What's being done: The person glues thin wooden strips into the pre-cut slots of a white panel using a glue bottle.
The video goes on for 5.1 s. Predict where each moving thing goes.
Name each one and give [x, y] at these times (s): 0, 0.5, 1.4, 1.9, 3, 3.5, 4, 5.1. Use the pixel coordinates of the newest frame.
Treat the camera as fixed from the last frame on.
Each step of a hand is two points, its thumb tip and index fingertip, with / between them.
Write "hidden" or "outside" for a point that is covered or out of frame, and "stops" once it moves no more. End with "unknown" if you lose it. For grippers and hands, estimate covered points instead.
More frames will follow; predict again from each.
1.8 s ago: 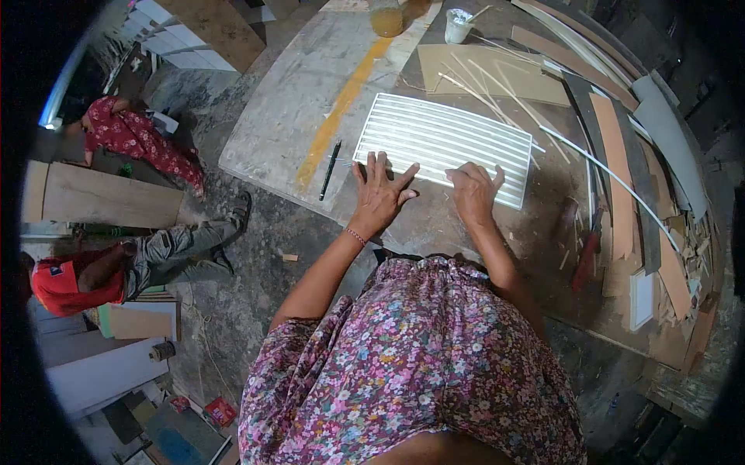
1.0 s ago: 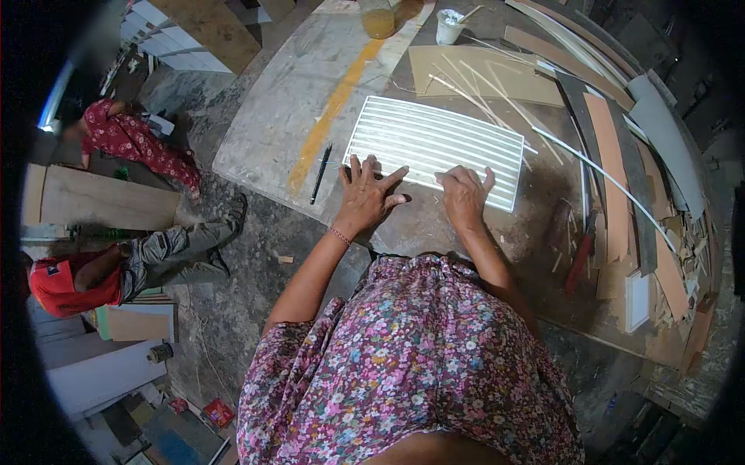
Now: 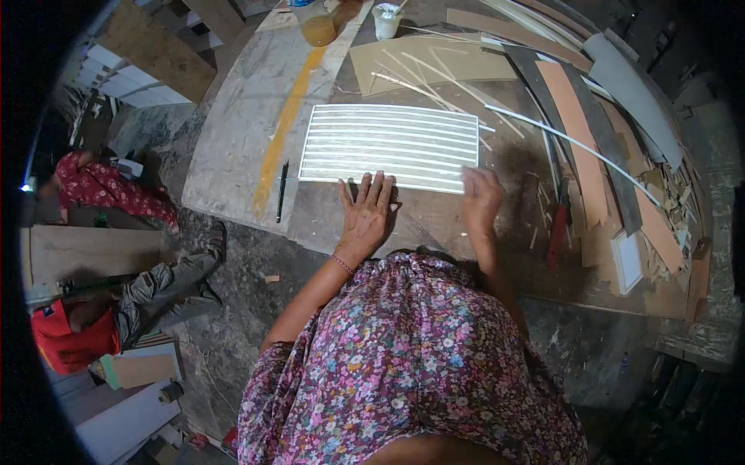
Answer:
left hand: [394, 207]/[389, 177] [423, 213]/[423, 183] [437, 211]/[442, 184] [437, 210]/[440, 186] [382, 199]/[380, 173] [384, 203]/[371, 172] [391, 199]/[384, 168] [413, 146]/[393, 118]
right hand: [468, 179]/[466, 171] [481, 186]/[483, 179] [474, 184]/[481, 176] [473, 184]/[479, 177] [465, 182]/[479, 176] [477, 183]/[483, 175] [407, 205]/[406, 174] [432, 150]/[449, 125]

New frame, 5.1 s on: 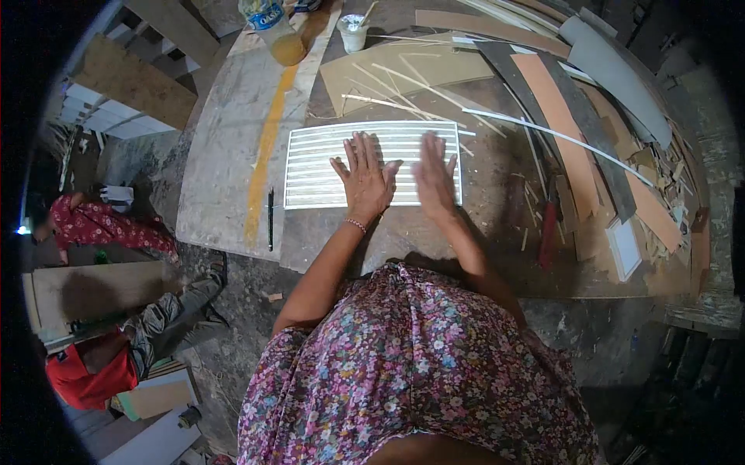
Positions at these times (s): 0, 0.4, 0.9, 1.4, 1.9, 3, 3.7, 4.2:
white slatted panel: [374, 163] [374, 162] [370, 163] [364, 164] [363, 165] [355, 162] [366, 159] [363, 160]
left hand: [391, 164]/[368, 137] [427, 218]/[420, 181] [428, 219]/[418, 181] [377, 165]/[354, 137] [326, 158]/[294, 139] [317, 214]/[296, 188] [326, 146]/[310, 119] [289, 153]/[282, 147]
right hand: [410, 165]/[426, 137] [460, 185]/[470, 173] [466, 183]/[469, 175] [394, 165]/[416, 134] [388, 166]/[412, 131] [336, 220]/[353, 181] [333, 148]/[362, 119] [447, 145]/[475, 139]

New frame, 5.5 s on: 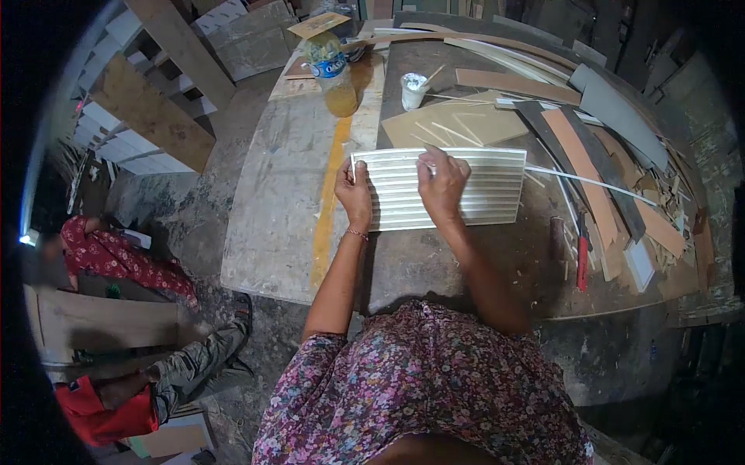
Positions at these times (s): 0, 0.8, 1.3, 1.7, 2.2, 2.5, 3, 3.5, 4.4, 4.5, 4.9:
white slatted panel: [438, 188] [437, 187] [437, 186] [438, 186] [440, 186] [442, 188] [447, 220] [449, 233] stops
left hand: [361, 164]/[355, 159] [367, 164]/[354, 158] [367, 163]/[352, 159] [366, 163]/[351, 160] [365, 162]/[353, 159] [367, 164]/[355, 160] [376, 197]/[360, 192] [432, 236]/[408, 209] [428, 212]/[404, 190] [416, 219]/[390, 197] [409, 229]/[378, 210]
right hand: [421, 164]/[428, 147] [407, 157]/[408, 142] [418, 164]/[423, 150] [414, 186]/[420, 175] [457, 219]/[455, 210] [522, 190]/[527, 187] [523, 218]/[530, 210] [491, 222]/[514, 195] [475, 212]/[494, 186] [481, 223]/[502, 191] [478, 245]/[498, 211]

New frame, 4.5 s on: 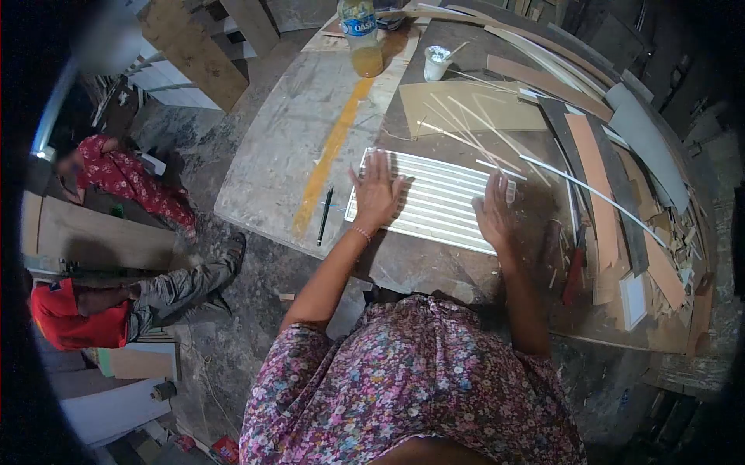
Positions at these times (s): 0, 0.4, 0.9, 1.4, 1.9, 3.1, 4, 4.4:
thin white wooden strip: [463, 141] [463, 141] [463, 141] [463, 141] [463, 141] [463, 141] [463, 142] [518, 119]
left hand: [404, 179]/[383, 152] [395, 188]/[370, 163] [387, 162]/[359, 142] [379, 153]/[356, 139] [412, 176]/[389, 144] [443, 196]/[428, 164] [441, 201]/[444, 197] [426, 197]/[425, 190]
right hand: [470, 199]/[500, 173] [463, 222]/[491, 192] [479, 194]/[507, 170] [506, 196]/[528, 169] [479, 199]/[509, 173] [450, 199]/[483, 172] [507, 163]/[507, 157] [516, 160]/[516, 168]

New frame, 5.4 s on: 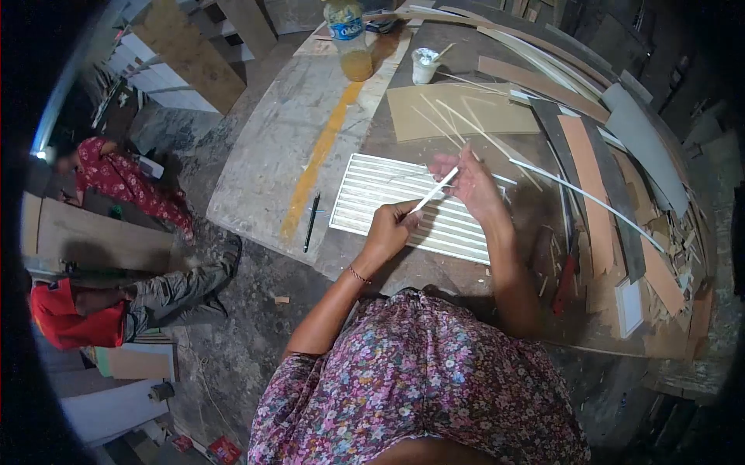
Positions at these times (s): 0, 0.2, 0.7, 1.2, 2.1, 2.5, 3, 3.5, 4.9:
thin white wooden strip: [412, 212] [394, 224] [389, 226] [377, 234] [346, 202] [345, 202] [344, 204] [341, 215] [343, 217]
left hand: [418, 214]/[423, 205] [410, 219]/[412, 208] [409, 220]/[410, 207] [394, 224]/[394, 214] [343, 197]/[343, 195] [346, 198]/[344, 196] [343, 205]/[345, 198] [336, 212]/[334, 204] [339, 230]/[334, 229]
right hand: [462, 150]/[440, 157] [439, 172]/[435, 162] [427, 187]/[430, 166] [427, 167]/[425, 156] [519, 160]/[523, 156] [443, 164]/[446, 153] [373, 170]/[363, 159] [381, 170]/[362, 159] [380, 171]/[362, 160]

